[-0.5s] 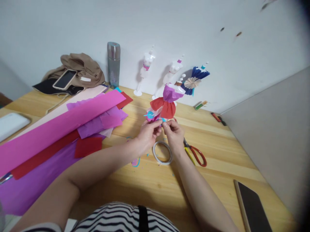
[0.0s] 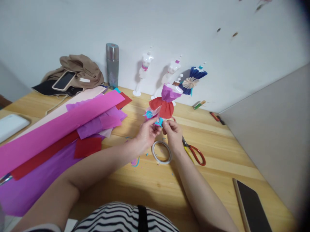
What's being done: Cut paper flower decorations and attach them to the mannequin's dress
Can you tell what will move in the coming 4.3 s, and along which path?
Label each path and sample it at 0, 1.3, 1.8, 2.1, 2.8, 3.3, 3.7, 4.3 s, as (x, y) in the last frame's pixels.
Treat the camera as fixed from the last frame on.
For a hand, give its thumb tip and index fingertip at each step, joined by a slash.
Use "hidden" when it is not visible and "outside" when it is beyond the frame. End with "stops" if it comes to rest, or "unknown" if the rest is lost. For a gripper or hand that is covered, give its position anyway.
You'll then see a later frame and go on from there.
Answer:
scissors with red and yellow handles: (191, 150) (191, 150) (191, 150) (191, 150) (191, 150) (191, 150) (191, 150) (200, 145)
left hand: (158, 116)/(157, 120) (160, 121)/(156, 121) (155, 138)/(153, 137) unknown
right hand: (162, 121)/(164, 131) (171, 117)/(169, 126) (169, 126)/(170, 136) (143, 143)/(145, 146) (153, 137)/(156, 141) (154, 137)/(157, 140) (188, 141)/(187, 135) (194, 154)/(196, 139)

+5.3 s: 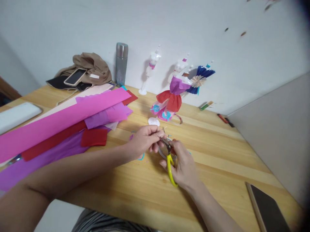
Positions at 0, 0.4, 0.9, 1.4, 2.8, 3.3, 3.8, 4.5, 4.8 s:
scissors with red and yellow handles: (170, 156) (169, 155) (170, 155) (171, 154) (170, 153) (194, 141) (185, 153) stops
small piece of white tape: (163, 134) (161, 135) (161, 135) (161, 134) hidden hidden (164, 132) (162, 134) (170, 137)
left hand: (165, 133)/(163, 139) (164, 139)/(161, 144) (167, 140)/(160, 144) (167, 137)/(161, 143) (161, 135)/(170, 124) (160, 128)/(158, 118) (166, 133)/(162, 125) (162, 133)/(159, 126) (157, 123)/(158, 121)
right hand: (161, 157)/(164, 147) (162, 155)/(164, 146) (160, 156)/(164, 146) (163, 154)/(164, 145) (165, 152)/(164, 143) (189, 146)/(193, 137) (182, 142)/(184, 140) (162, 137)/(160, 141) (170, 130)/(171, 134)

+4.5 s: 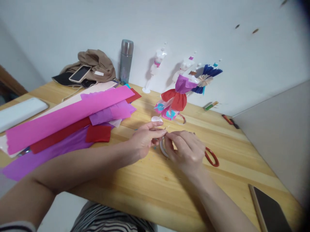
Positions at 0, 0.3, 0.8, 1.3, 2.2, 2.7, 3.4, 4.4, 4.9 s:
small piece of white tape: (166, 133) (174, 135) (175, 116) (172, 114) (172, 111) (171, 111) hidden hidden hidden
left hand: (166, 131)/(163, 125) (162, 122)/(162, 119) (163, 114)/(165, 112) unknown
right hand: (166, 135)/(164, 139) (174, 129)/(175, 132) (175, 116)/(174, 117) (172, 114)/(173, 116) (171, 112)/(174, 116) (170, 112)/(174, 116) (175, 112)/(171, 117) (176, 111)/(173, 113) (174, 112)/(170, 112)

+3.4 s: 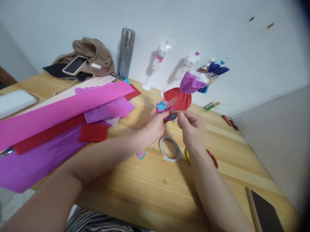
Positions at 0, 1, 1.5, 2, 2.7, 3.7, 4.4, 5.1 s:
left hand: (175, 110)/(168, 100) (173, 110)/(167, 106) (171, 109)/(166, 107) (172, 108)/(167, 108) (171, 114)/(165, 108) (174, 111)/(167, 105) (172, 109)/(169, 104) (164, 113)/(167, 117)
right hand: (178, 113)/(173, 118) (180, 112)/(175, 113) (176, 112)/(173, 112) (179, 111)/(174, 113) (180, 114)/(176, 112) (178, 114)/(180, 116) (177, 115)/(175, 114) (186, 112)/(187, 123)

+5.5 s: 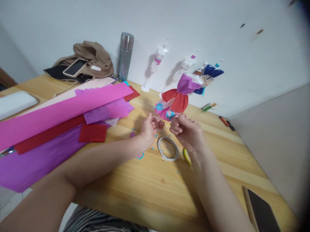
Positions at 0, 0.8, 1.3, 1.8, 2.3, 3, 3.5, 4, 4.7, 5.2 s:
left hand: (150, 112)/(155, 118) (167, 112)/(169, 126) (160, 114)/(162, 123) unknown
right hand: (179, 116)/(183, 124) (173, 123)/(171, 105) (175, 122)/(184, 105) (175, 120)/(184, 107) (170, 122)/(176, 106) (172, 112)/(174, 119) (172, 113)/(174, 118) (172, 112)/(175, 117) (174, 114)/(169, 113) (176, 112)/(172, 112)

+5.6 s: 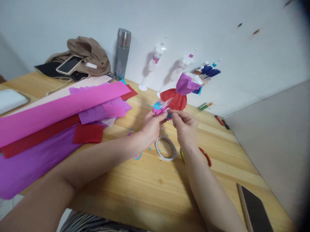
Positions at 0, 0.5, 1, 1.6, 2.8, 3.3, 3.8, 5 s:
small pink paper flower: hidden hidden hidden hidden (141, 146) (136, 146) (132, 146) (169, 121)
left hand: (170, 112)/(165, 109) (163, 111)/(162, 110) (166, 110)/(163, 109) (162, 108)/(163, 108) (158, 108)/(159, 110) (158, 107)/(160, 109) (158, 107)/(160, 109) (160, 105)/(161, 105)
right hand: (173, 112)/(166, 112) (171, 115)/(166, 112) (168, 118)/(165, 114) (153, 150)/(153, 149) (146, 143)/(142, 147) (139, 141)/(137, 144) (134, 144)/(126, 146) (168, 122)/(171, 116)

